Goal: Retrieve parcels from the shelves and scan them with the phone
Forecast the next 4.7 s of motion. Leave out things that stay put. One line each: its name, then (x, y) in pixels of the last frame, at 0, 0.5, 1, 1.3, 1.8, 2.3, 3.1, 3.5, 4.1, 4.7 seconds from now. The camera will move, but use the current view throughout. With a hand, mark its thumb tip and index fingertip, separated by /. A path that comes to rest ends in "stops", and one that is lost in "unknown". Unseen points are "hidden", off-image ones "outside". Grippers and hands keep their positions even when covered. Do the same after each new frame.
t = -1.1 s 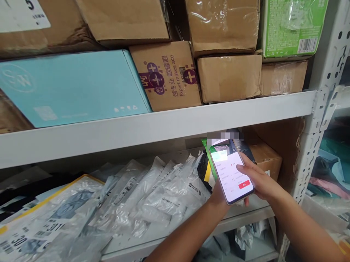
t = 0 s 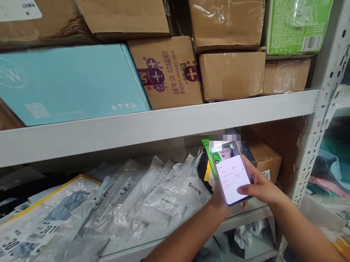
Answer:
smartphone: (232, 172) (231, 173) (234, 174) (266, 186) (259, 186) (264, 198) (277, 225) (274, 222) (273, 221) (276, 220)
black plastic parcel: (248, 153) (248, 153) (248, 153) (248, 153) (234, 158) (243, 161) stops
green and white parcel: (209, 155) (211, 156) (214, 156) (221, 160) (231, 188) stops
left hand: (245, 174)/(247, 167) (237, 165)/(244, 179) (237, 169)/(246, 181) (229, 181)/(237, 179) (233, 156)/(221, 147) (225, 159)/(221, 144) (226, 153)/(220, 139) (226, 153)/(220, 139) (227, 154)/(220, 139) (230, 152)/(221, 139)
right hand: (235, 195)/(227, 160) (236, 200)/(227, 158) (238, 203)/(231, 159) (282, 212)/(265, 165) (272, 207)/(259, 167) unknown

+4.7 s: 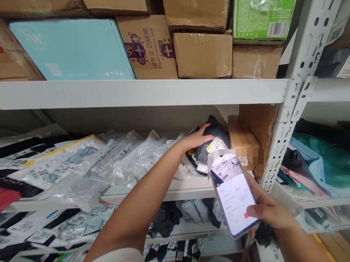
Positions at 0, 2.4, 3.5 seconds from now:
smartphone: (234, 195) (245, 141) (247, 143)
right hand: (244, 211)/(229, 171) (239, 144)/(242, 144) (205, 170)/(207, 161)

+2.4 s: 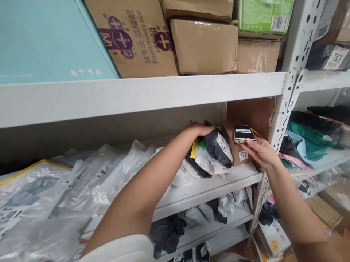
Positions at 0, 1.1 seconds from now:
right hand: (243, 138)/(244, 138) (211, 170)/(212, 161)

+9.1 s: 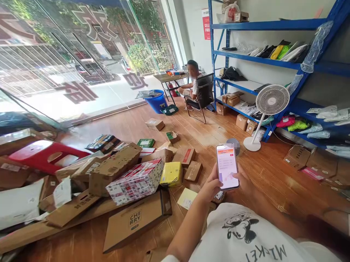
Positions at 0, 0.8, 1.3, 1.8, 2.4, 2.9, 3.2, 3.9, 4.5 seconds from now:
left hand: (222, 187)/(222, 157) (223, 186)/(221, 157) (230, 181)/(224, 159) (225, 191)/(224, 160) (220, 189)/(221, 159) (219, 187)/(217, 157) (219, 184)/(216, 156) (221, 185)/(218, 155) (222, 188)/(220, 156)
right hand: (231, 175)/(226, 160) (230, 178)/(230, 165) (233, 173)/(228, 164) (241, 162)/(234, 156) (237, 180)/(235, 159) (237, 182)/(232, 164) (237, 181)/(232, 163) (238, 180)/(232, 162) (242, 175)/(233, 156)

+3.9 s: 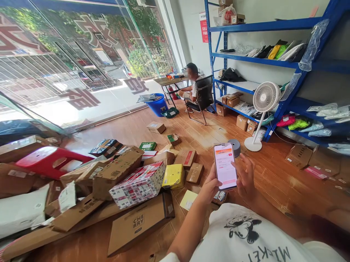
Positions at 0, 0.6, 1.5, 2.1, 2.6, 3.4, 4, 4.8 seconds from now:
smartphone: (225, 166) (227, 168) (230, 171) (229, 172) (230, 171) (229, 170) (229, 168) (227, 167)
left hand: (220, 186)/(217, 156) (221, 189)/(219, 157) (223, 193)/(225, 160) (222, 195)/(224, 161) (221, 195)/(224, 160) (222, 192)/(223, 158) (222, 190)/(225, 157) (219, 187)/(222, 156)
right hand: (237, 181)/(231, 162) (240, 176)/(231, 157) (233, 167)/(229, 163) (236, 165)/(230, 165) (237, 164)/(230, 165) (242, 182)/(238, 162) (243, 187)/(233, 167) (242, 179)/(239, 157)

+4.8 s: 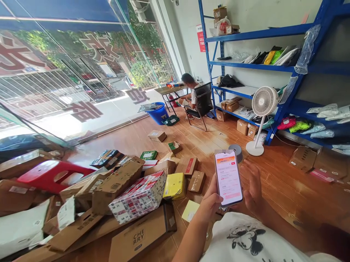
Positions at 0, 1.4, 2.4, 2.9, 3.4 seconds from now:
smartphone: (229, 178) (227, 175) (226, 178) (223, 179) (206, 191)
left hand: (220, 201)/(223, 166) (218, 193)/(223, 164) (218, 198)/(224, 168) (214, 200)/(219, 168) (204, 217)/(199, 183)
right hand: (244, 192)/(240, 168) (244, 194)/(230, 177) (246, 202)/(228, 187) (240, 195)/(226, 174) unknown

